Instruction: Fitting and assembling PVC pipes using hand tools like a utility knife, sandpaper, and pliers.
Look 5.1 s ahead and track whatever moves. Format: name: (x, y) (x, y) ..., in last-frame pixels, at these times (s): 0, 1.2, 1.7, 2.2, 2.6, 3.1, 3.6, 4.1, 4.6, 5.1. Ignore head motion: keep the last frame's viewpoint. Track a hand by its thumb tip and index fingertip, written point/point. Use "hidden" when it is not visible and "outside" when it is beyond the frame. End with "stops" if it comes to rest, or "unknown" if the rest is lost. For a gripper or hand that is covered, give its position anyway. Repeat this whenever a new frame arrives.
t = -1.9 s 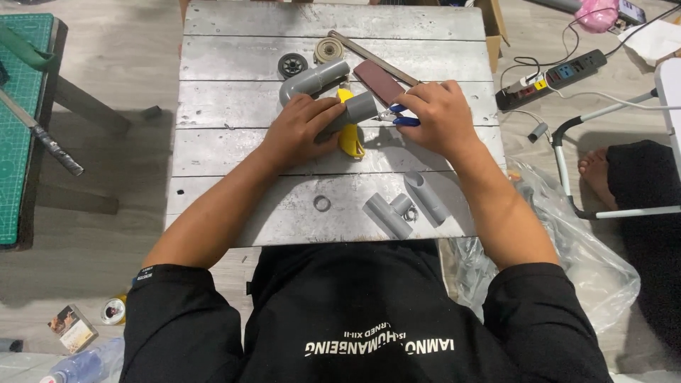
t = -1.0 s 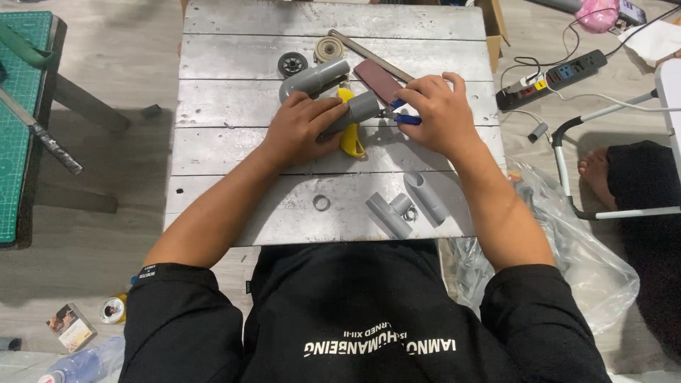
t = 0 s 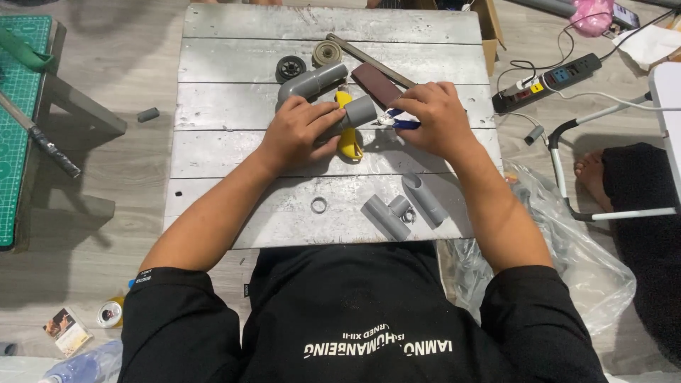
left hand: (339, 133)/(346, 109) (339, 133)/(347, 108) (342, 133)/(347, 108) (340, 134)/(353, 114) (337, 135)/(352, 120) (340, 133)/(352, 125) (340, 130)/(353, 121) (343, 131)/(356, 120) (338, 133)/(350, 119) (339, 133)/(349, 116)
right hand: (397, 127)/(392, 104) (395, 126)/(395, 110) (392, 122)/(389, 104) (400, 130)/(393, 107) (403, 129)/(394, 107) (397, 129)/(392, 115) (394, 132)/(391, 113) (389, 139)/(391, 104) (402, 127)/(398, 105) (397, 124)/(399, 97)

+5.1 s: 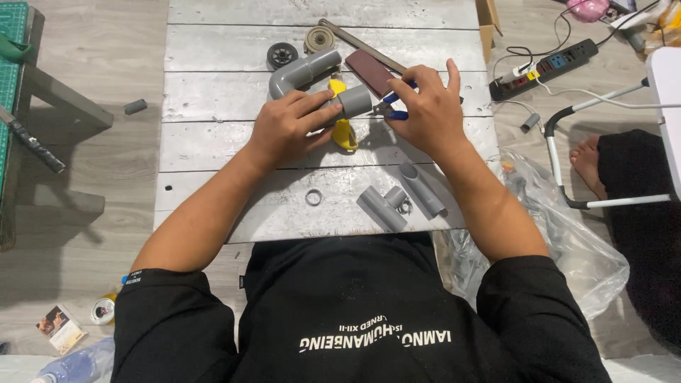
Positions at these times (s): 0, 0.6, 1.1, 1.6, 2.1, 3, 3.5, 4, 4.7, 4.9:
grey PVC pipe with socket fitting: (339, 105) (343, 116) (341, 118) (346, 117) (342, 115) (333, 103) (336, 109) stops
blue-handled cutting pliers: (392, 107) (392, 118) (394, 123) (396, 119) (394, 125) (392, 108) (393, 112) stops
left hand: (329, 123)/(338, 105) (327, 130)/(341, 117) (329, 133)/(344, 119) (337, 133)/(340, 97) (331, 123)/(338, 95) (325, 119)/(324, 88) (328, 123)/(328, 95) stops
right hand: (388, 113)/(390, 85) (390, 126)/(384, 95) (386, 130)/(390, 111) (379, 127)/(391, 108) (389, 142)/(388, 111) (374, 121)/(376, 86) (376, 128)/(379, 90) (380, 128)/(383, 101) (380, 126)/(386, 107) (380, 124)/(384, 109)

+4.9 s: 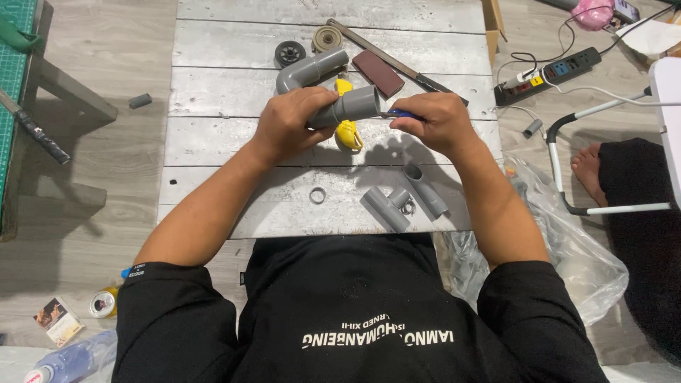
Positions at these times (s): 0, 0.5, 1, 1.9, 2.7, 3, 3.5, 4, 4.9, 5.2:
blue-handled cutting pliers: (400, 114) (393, 126) (395, 136) (397, 147) (391, 155) (391, 154) (390, 157) (390, 153) (389, 146) (388, 142)
right hand: (388, 124)/(391, 110) (402, 117)/(387, 136) (410, 145)/(386, 149) (416, 149)/(393, 162) (417, 156)/(385, 172) (411, 139)/(380, 175) (408, 148)/(383, 179) (398, 175)/(398, 176) (379, 169)/(398, 176) (375, 166)/(396, 174)

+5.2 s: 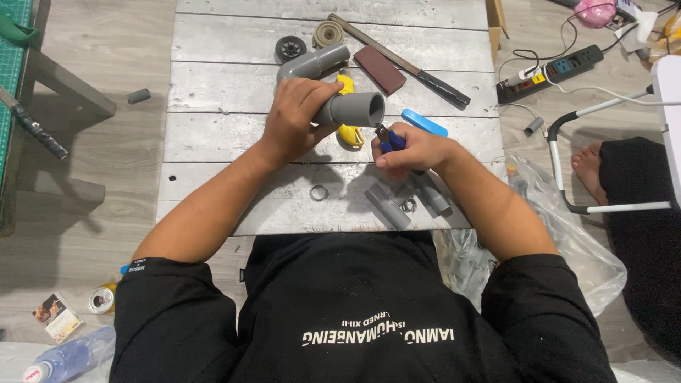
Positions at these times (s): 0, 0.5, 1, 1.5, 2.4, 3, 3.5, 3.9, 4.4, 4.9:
grey PVC pipe with socket fitting: (348, 109) (343, 104) (347, 109) (349, 114) (350, 115) (346, 106) (339, 95) (341, 97) (347, 107) (347, 105)
blue-handled cutting pliers: (389, 140) (394, 136) (387, 145) (391, 149) (387, 152) (388, 135) (386, 122) (386, 131) (387, 139) (388, 131)
left hand: (346, 112)/(343, 85) (345, 108)/(338, 80) (346, 110)/(343, 84) (345, 112)/(344, 87) (345, 112)/(347, 88) (340, 109)/(343, 81) (324, 111)/(333, 72) (327, 113)/(336, 77) (341, 114)/(344, 82) (344, 114)/(344, 80)
right hand: (376, 165)/(397, 173) (381, 161)/(399, 168) (386, 164)/(373, 170) (383, 169)/(390, 178) (385, 175)/(383, 179) (374, 161)/(395, 170) (371, 145)/(382, 149) (385, 159)/(378, 156) (383, 156)/(388, 166) (376, 149)/(395, 164)

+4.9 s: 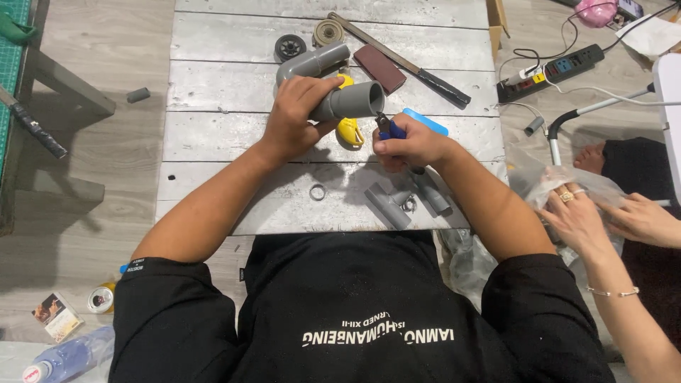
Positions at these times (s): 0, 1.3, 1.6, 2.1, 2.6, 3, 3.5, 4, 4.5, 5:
blue-handled cutting pliers: (388, 129) (406, 85) (407, 97) (399, 98) (401, 103) (402, 108) (401, 105) (400, 104) (400, 104) (407, 97)
left hand: (344, 111)/(344, 77) (341, 116)/(347, 82) (343, 113)/(341, 73) (338, 113)/(333, 77) (333, 121)/(335, 75) (336, 123)/(338, 90) (338, 122)/(338, 87) (337, 122)/(340, 86) (335, 120)/(338, 86) (339, 118)/(336, 82)
right hand: (376, 146)/(395, 162) (392, 104)/(387, 88) (392, 109)/(394, 80) (388, 112)/(397, 79) (394, 114)/(397, 84) (394, 120)/(397, 93) (391, 116)/(393, 92) (391, 118)/(390, 94) (392, 113)/(394, 101) (394, 107)/(399, 89)

